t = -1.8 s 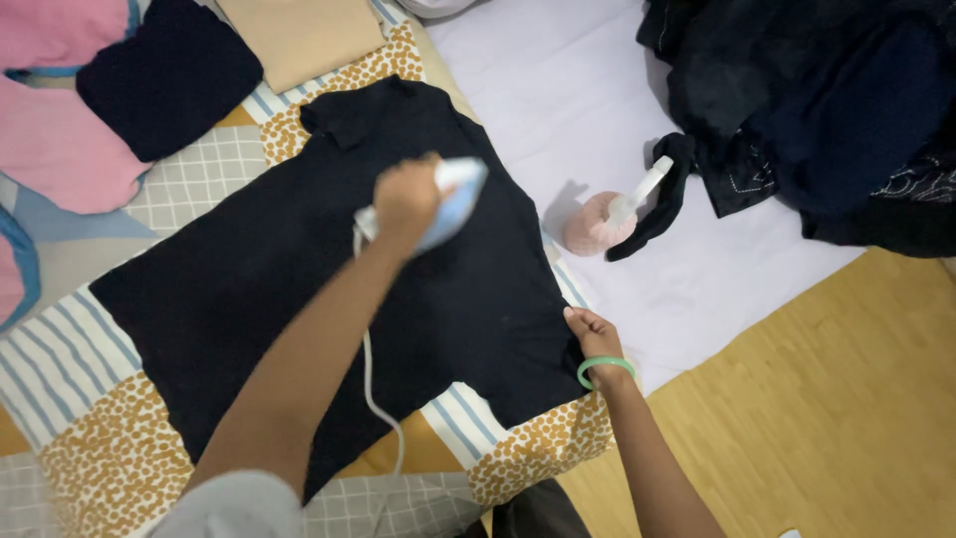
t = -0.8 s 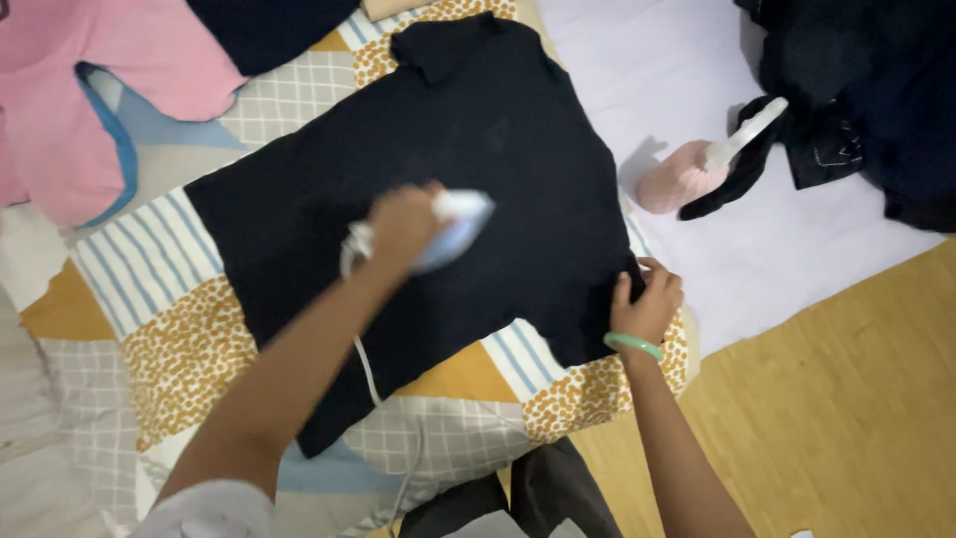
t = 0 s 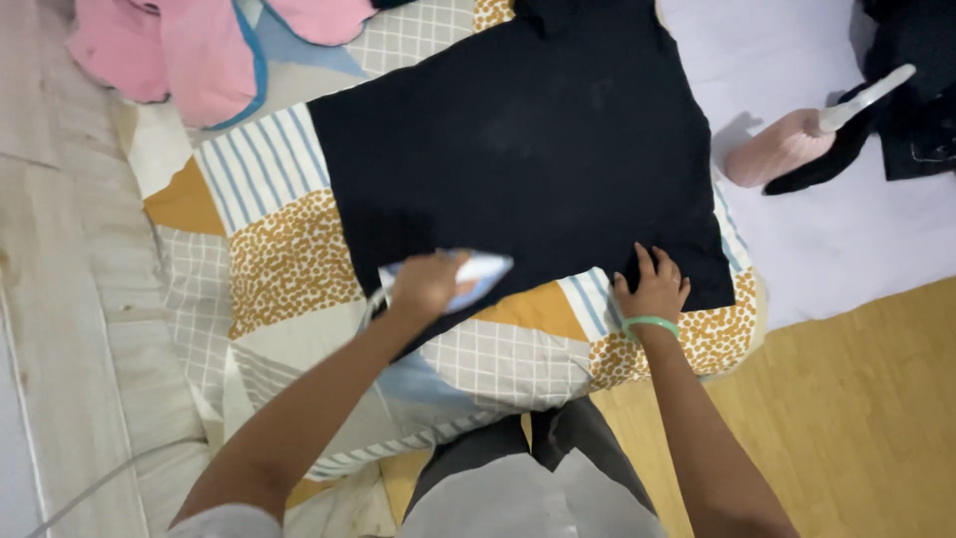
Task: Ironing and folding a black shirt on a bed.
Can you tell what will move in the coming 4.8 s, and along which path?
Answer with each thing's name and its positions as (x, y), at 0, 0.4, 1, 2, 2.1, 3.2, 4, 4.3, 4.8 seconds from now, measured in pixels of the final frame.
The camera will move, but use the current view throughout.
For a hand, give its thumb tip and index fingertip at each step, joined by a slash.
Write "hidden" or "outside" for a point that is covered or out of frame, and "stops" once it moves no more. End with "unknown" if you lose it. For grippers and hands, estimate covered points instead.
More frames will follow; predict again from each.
blue and white iron: (451, 279) (362, 297) (433, 221) (332, 127) (352, 141) (458, 66) (344, 142) (362, 224) (228, 129)
left hand: (474, 282)/(467, 256) (373, 287)/(355, 276) (449, 213)/(443, 199) (340, 100)/(316, 93) (363, 122)/(348, 107) (474, 53)/(460, 30) (352, 119)/(330, 108) (374, 213)/(356, 197) (217, 120)/(191, 127)
right hand: (615, 277)/(639, 244) (610, 285)/(634, 251) (548, 279)/(593, 245) (551, 285)/(596, 250) (552, 286)/(596, 251) (552, 282)/(598, 247) (551, 288)/(595, 253) (590, 288)/(614, 265) (644, 308)/(663, 298)

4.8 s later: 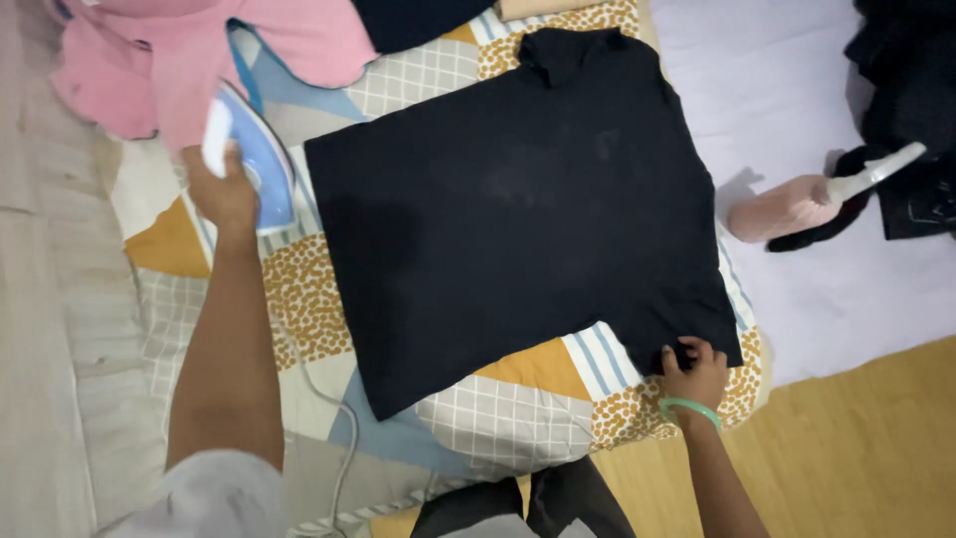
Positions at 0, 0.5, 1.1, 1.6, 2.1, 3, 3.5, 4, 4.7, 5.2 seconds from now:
blue and white iron: (248, 158) (248, 208) (222, 187) (222, 187) (222, 187) (222, 187) (222, 187) (222, 187) (238, 177) (564, 125)
black T-shirt with print: (515, 217) (515, 217) (519, 217) (530, 294) (542, 307) (521, 317) (519, 318) (526, 325) (534, 314) (534, 314)
left hand: (239, 151)/(212, 157) (259, 227)/(235, 224) (392, 340)/(357, 356) (397, 445)/(378, 443) (500, 328)/(490, 302) (552, 136)/(522, 116) (520, 127)/(511, 109) (508, 136)/(493, 126) (253, 192)/(230, 183) (578, 121)/(563, 99)
right hand: (665, 348)/(685, 340) (684, 338)/(700, 322) (703, 328)/(710, 341) (755, 409)/(760, 413) (677, 326)/(680, 292) (591, 136)/(610, 95) (595, 84)/(599, 83) (581, 82)/(591, 82) (663, 189)/(677, 163) (671, 157)/(677, 159)

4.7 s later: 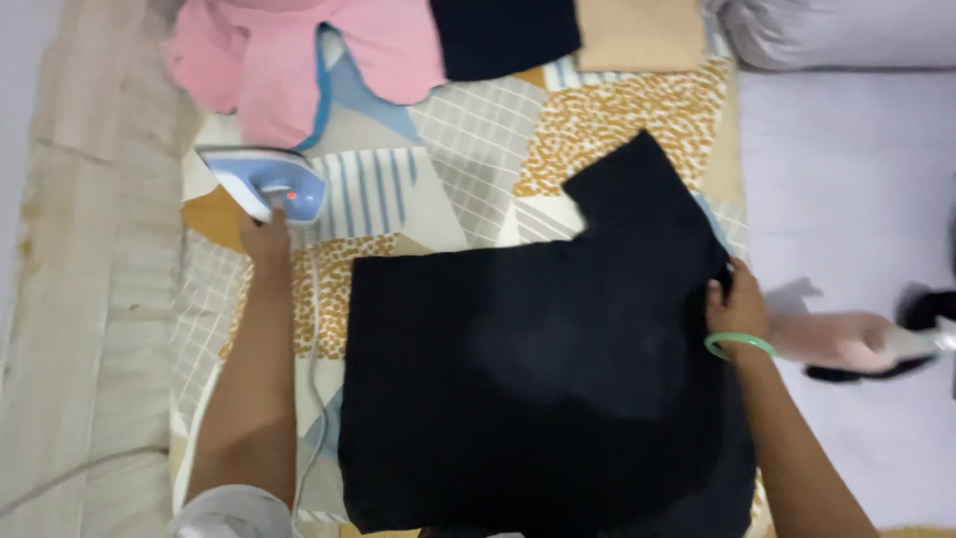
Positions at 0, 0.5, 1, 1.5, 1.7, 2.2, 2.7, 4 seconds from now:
blue and white iron: (270, 184) (609, 198) (645, 170) (620, 133) (642, 176) (485, 142) (245, 164) (264, 169)
black T-shirt with print: (545, 374) (545, 374) (545, 374) (545, 374) (545, 374) (545, 374) (545, 374) (563, 320)
left hand: (283, 199)/(264, 187) (625, 194)/(614, 166) (661, 172)/(651, 145) (641, 121)/(626, 96) (654, 179)/(644, 154) (487, 120)/(460, 114) (253, 181)/(239, 182) (408, 452)/(373, 441)
right hand: (712, 280)/(736, 254) (730, 245)/(737, 246) (737, 248)/(727, 263) (745, 256)/(732, 265) (740, 260)/(736, 264) (676, 348)/(723, 314) (673, 406)/(726, 378) (740, 472)/(749, 482)

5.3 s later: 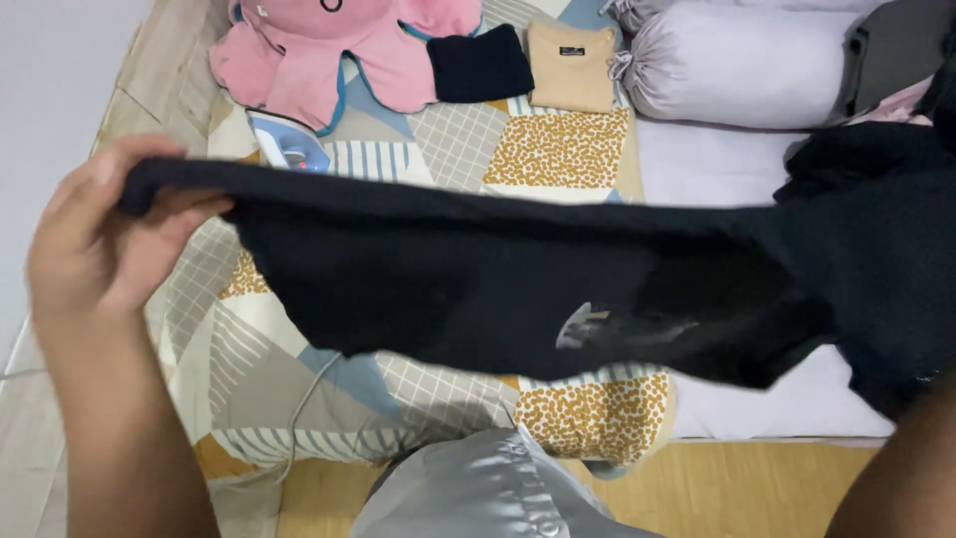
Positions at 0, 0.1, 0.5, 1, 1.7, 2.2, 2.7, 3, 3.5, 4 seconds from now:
black T-shirt with print: (553, 276) (550, 275) (521, 263) (507, 210) (505, 184) (515, 186) (516, 192) (512, 191) (513, 206) (521, 211)
left hand: (102, 167)/(164, 166) (160, 128)/(210, 118) (338, 131)/(351, 131) (360, 82)/(350, 83) (381, 227)/(362, 228) (379, 247)/(377, 251) (374, 268)/(373, 269) (373, 270)/(369, 273) (336, 230)/(328, 232) (308, 161)/(293, 155)

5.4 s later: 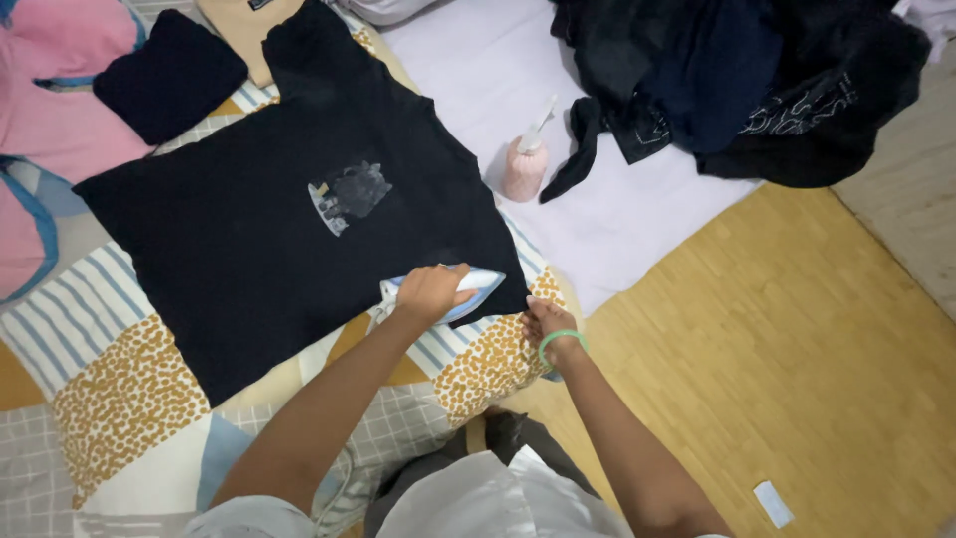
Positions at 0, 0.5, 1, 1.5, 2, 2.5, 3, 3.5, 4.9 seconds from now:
blue and white iron: (448, 291) (462, 298) (478, 295) (477, 300) (401, 232) (401, 194) (397, 194) (307, 276) (175, 379)
left hand: (474, 290)/(459, 275) (485, 300)/(470, 284) (503, 297)/(495, 277) (506, 302)/(495, 286) (419, 217)/(404, 206) (415, 173)/(397, 165) (410, 180)/(394, 169) (311, 267)/(301, 253) (165, 366)/(147, 362)
right hand: (528, 299)/(529, 307) (534, 302)/(534, 307) (534, 302)/(534, 310) (553, 302)/(551, 303) (517, 297)/(523, 309) (521, 302)/(524, 309) (518, 299)/(521, 307) (515, 298)/(519, 305) (545, 292)/(548, 296)

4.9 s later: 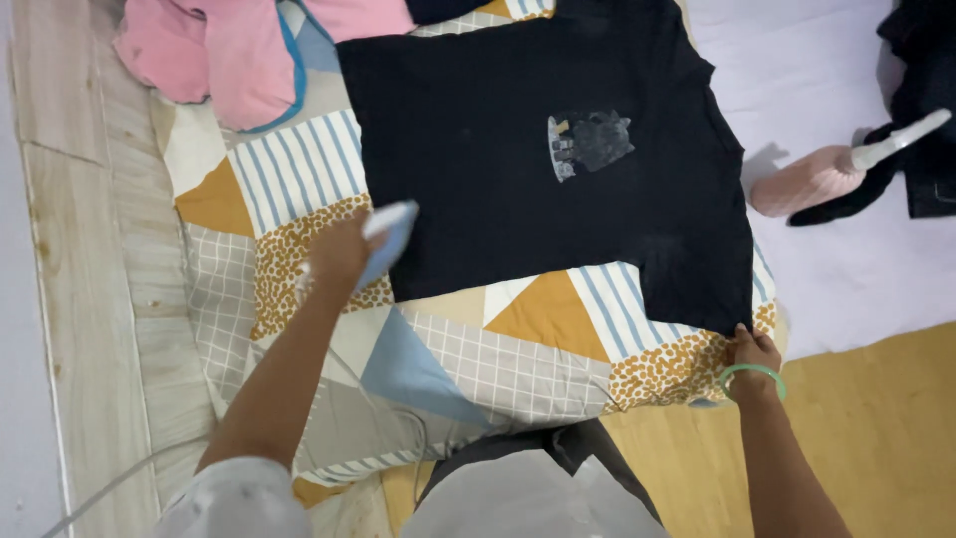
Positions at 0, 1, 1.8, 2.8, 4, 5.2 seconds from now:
blue and white iron: (375, 244) (277, 251) (285, 244) (462, 285) (341, 210) (594, 203)
black T-shirt with print: (547, 152) (535, 159) (552, 253) (543, 253) stops
left hand: (386, 233)/(367, 220) (398, 273)/(371, 262) (313, 278)/(290, 264) (477, 279)/(468, 266) (347, 181)/(326, 185) (626, 199)/(615, 177)
right hand: (739, 324)/(737, 329) (743, 284)/(750, 291) (752, 343)/(770, 333) (534, 362)/(583, 312) (532, 363)/(577, 314) (671, 317)/(740, 293)

